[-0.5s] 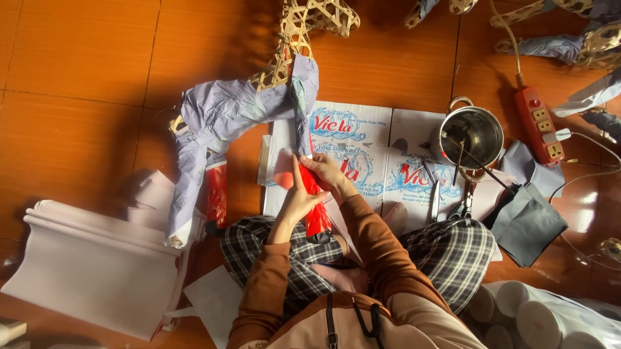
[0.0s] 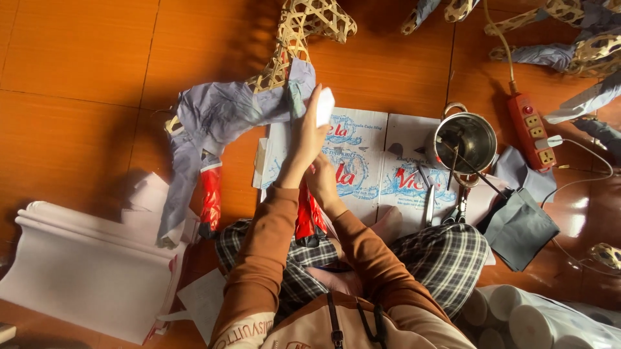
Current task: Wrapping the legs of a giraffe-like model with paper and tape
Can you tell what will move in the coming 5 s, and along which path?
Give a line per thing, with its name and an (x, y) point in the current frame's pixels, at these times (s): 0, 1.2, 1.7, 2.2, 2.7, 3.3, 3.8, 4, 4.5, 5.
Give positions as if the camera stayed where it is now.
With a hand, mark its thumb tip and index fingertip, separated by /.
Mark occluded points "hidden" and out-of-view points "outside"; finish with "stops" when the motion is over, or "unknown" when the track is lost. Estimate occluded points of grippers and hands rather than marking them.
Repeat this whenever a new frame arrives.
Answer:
paper-covered bamboo animal model: (238, 105) (242, 108) (244, 108) (252, 114) (238, 109) (234, 107) (238, 109) (239, 107) (229, 107) (227, 104)
small red paper piece with white back: (325, 105) (282, 133) (299, 128) (305, 131) (292, 127) (290, 128) (302, 131) (308, 138) (305, 133) (294, 134)
thin glue brush stick: (452, 168) (452, 168) (461, 157) (458, 166) (346, 162) (328, 153) (446, 159) (463, 169) stops
left hand: (330, 123)/(315, 84) (282, 136)/(252, 120) (296, 122)/(295, 118) (302, 128)/(301, 119) (294, 135)/(289, 112) (293, 146)/(287, 118) (307, 123)/(293, 106) (292, 113)/(294, 105) (288, 130)/(279, 123) (308, 152)/(287, 129)
right hand: (303, 165)/(302, 154) (293, 126)/(291, 134) (430, 165)/(433, 163) (451, 180)/(449, 176) (361, 183)/(353, 169) (341, 169)/(329, 158) (446, 167)/(441, 161) (380, 156)/(374, 157) (304, 134)/(305, 145) (291, 120)/(292, 128)

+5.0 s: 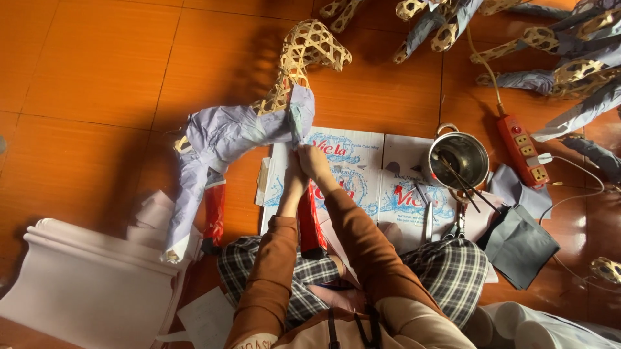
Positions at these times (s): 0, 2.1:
paper-covered bamboo animal model: (241, 128) (277, 124)
left hand: (316, 172)/(297, 151) (198, 244)/(197, 236)
right hand: (301, 143)/(301, 150) (349, 222)/(337, 202)

